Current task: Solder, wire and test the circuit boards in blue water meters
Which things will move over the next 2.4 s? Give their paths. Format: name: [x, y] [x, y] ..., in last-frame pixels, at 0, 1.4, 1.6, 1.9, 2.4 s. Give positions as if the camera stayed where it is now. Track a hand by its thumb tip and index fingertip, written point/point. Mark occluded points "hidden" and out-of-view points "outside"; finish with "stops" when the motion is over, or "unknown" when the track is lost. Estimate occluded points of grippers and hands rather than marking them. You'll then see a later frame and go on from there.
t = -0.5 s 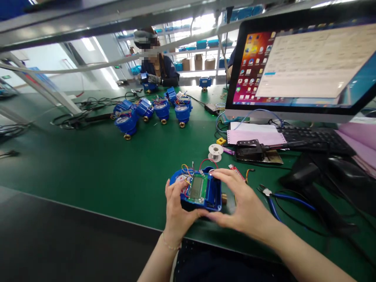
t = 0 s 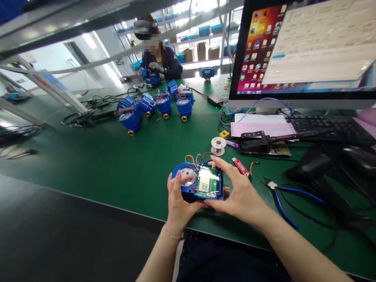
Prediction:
test cable with colored wires and connector: [250, 176] [264, 203] [234, 244] [234, 238] [209, 237]
left hand: [207, 200]/[178, 173] [221, 218]/[205, 203] [223, 236]/[231, 233] [227, 251]/[235, 247] [202, 214]/[197, 216]
right hand: [210, 198]/[212, 158] [272, 196]/[255, 188] [264, 271]/[229, 262] unknown

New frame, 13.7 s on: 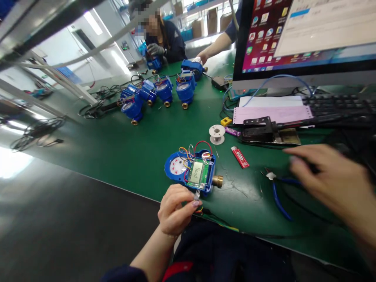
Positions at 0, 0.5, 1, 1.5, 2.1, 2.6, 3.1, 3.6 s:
test cable with colored wires and connector: [204, 211] [201, 219] [203, 232] [203, 234] [196, 213] [197, 208] stops
red lighter: [240, 157] [232, 172] [218, 221] [219, 221] [249, 167] [248, 164] stops
left hand: [194, 203]/[197, 205] [197, 206]/[196, 208] [206, 215]/[204, 220] [206, 213]/[204, 220] [187, 190]/[189, 193] [189, 189]/[191, 191] stops

